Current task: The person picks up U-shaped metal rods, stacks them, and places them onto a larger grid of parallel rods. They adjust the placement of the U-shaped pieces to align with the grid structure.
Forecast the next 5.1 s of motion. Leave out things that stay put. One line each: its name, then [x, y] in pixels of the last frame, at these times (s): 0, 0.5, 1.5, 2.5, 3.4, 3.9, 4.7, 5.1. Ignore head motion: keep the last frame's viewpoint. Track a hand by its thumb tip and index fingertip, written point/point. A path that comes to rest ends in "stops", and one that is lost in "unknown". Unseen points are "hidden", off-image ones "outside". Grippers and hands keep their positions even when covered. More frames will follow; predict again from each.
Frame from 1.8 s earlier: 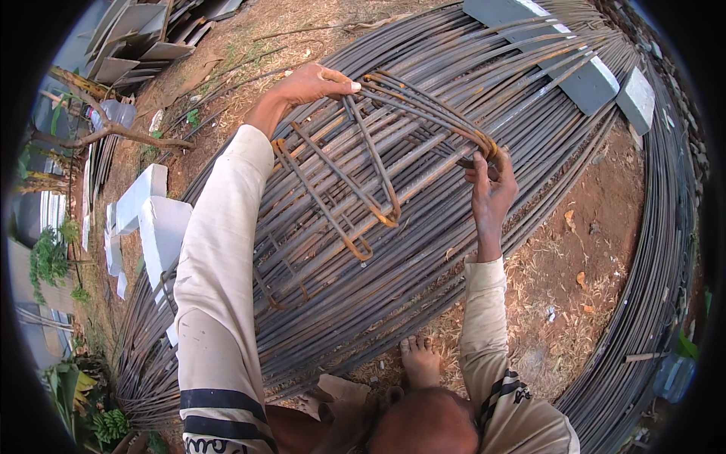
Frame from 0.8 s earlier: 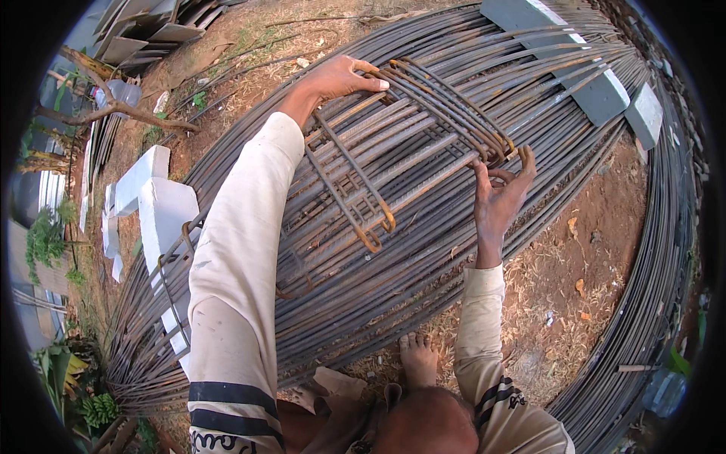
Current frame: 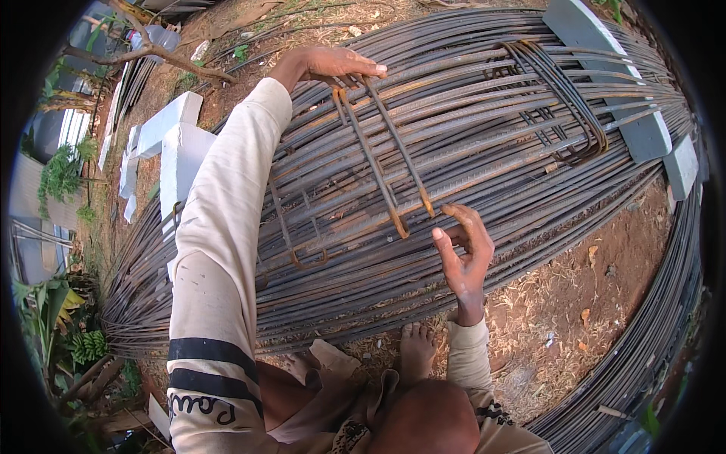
rusty rebar stirrup: [370, 159] [370, 159] [370, 159] [378, 152] [392, 146] [425, 137] [518, 116] [511, 116]
rusty rebar stirrup: [398, 142] [444, 132] [473, 116] [475, 121] [475, 121] [475, 121] [545, 101] [553, 100]
left hand: [393, 70]/[385, 70] [428, 74]/[413, 68] [448, 74]/[446, 58] [344, 112]/[362, 86] [354, 99]/[366, 80] [362, 52]/[372, 45] [510, 54]/[486, 57] [513, 61]/[488, 52]
right hand: [442, 226]/[454, 206] [479, 198]/[483, 189] [527, 156]/[514, 157] [398, 227]/[412, 196] [406, 227]/[420, 190] [520, 300]/[534, 273] [593, 157]/[569, 165] [602, 144]/[581, 159]

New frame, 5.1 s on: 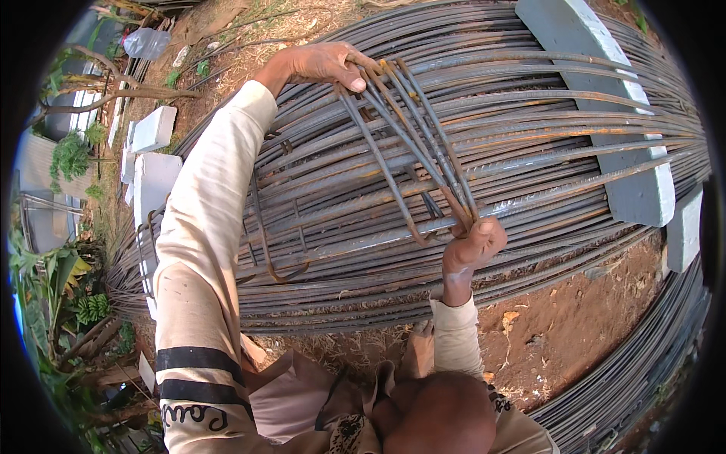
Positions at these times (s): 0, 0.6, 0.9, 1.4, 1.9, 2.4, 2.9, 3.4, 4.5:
rusty rebar stirrup: [380, 159] [380, 159] [399, 151] [439, 136] [449, 136] [381, 163] [367, 160] [388, 153] [323, 182]
rusty rebar stirrup: [415, 145] [496, 132] [482, 131] [464, 129] [459, 140] [446, 145] stops
rusty rebar stirrup: [431, 138] [557, 128] [558, 121] stops
rusty rebar stirrup: [441, 134] [568, 128] [568, 120] stops
left hand: [365, 93]/[378, 69] [544, 57]/[527, 47] [418, 53]/[408, 63] [397, 73]/[395, 76] [409, 83]/[412, 77] [382, 93]/[389, 98] [369, 97]/[376, 78] [382, 85]/[387, 78] [248, 143]/[260, 117]
right hand: [484, 218]/[467, 223] [568, 187]/[572, 183] [541, 228]/[557, 219] [535, 212]/[504, 183] [502, 207]/[491, 182] [377, 236]/[396, 202] [383, 230]/[388, 200] [404, 220]/[386, 202] [363, 269]/[372, 263]

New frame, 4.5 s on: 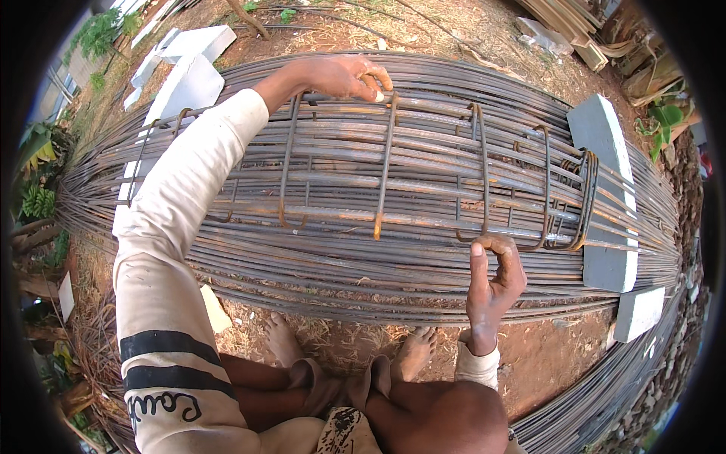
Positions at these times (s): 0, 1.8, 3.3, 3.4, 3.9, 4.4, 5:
rusty rebar stirrup: [484, 168] [483, 176] [545, 179] [545, 180] [546, 184] [552, 208] [552, 208]
rusty rebar stirrup: [386, 165] [402, 156] [481, 183] stops
left hand: [379, 101]/[389, 88] [389, 104]/[406, 83] [339, 66]/[339, 61] [384, 68]/[383, 59] [526, 130]/[535, 122] [561, 133]/[557, 124] [584, 162]/[568, 148]
right hand: [468, 246]/[476, 243] [400, 238]/[404, 208] [536, 244]/[550, 239] [550, 248]/[561, 245] [539, 239]/[549, 230] [568, 257]/[569, 255] [592, 254]/[585, 251]

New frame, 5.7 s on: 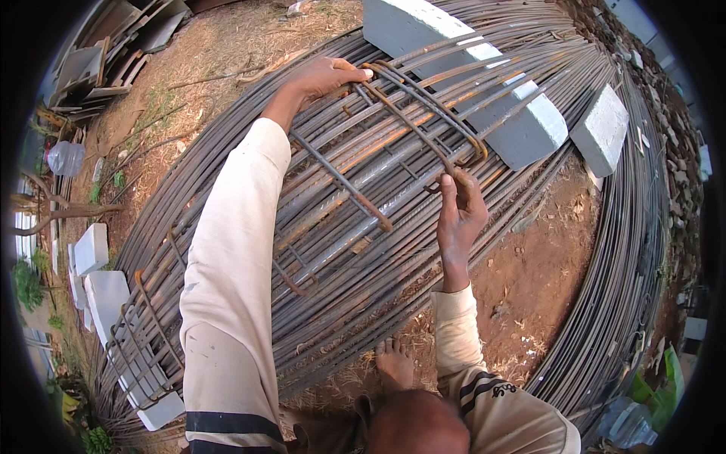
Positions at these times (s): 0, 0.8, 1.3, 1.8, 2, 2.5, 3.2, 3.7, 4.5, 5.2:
rusty rebar stirrup: [429, 107] [465, 97] [464, 98] [462, 101] [462, 101] [467, 97] [466, 100] [463, 95] [466, 74] [466, 74]
rusty rebar stirrup: [434, 101] [472, 93] [474, 93] [489, 81] [501, 78] stops
left hand: [373, 75]/[361, 78] [418, 58]/[410, 56] [421, 58]/[409, 57] [439, 40]/[430, 41] [455, 42]/[442, 33] [429, 57]/[413, 70] [426, 58]/[412, 69] [412, 45]/[396, 53] [134, 452]/[144, 453] unknown
right hand: [449, 178]/[454, 170] [498, 152]/[494, 144] [501, 150]/[491, 147] [525, 128]/[512, 126] [530, 124]/[520, 123] [510, 143]/[499, 133] [504, 149]/[491, 140] [521, 163]/[506, 155] outside [104, 450]/[124, 438]

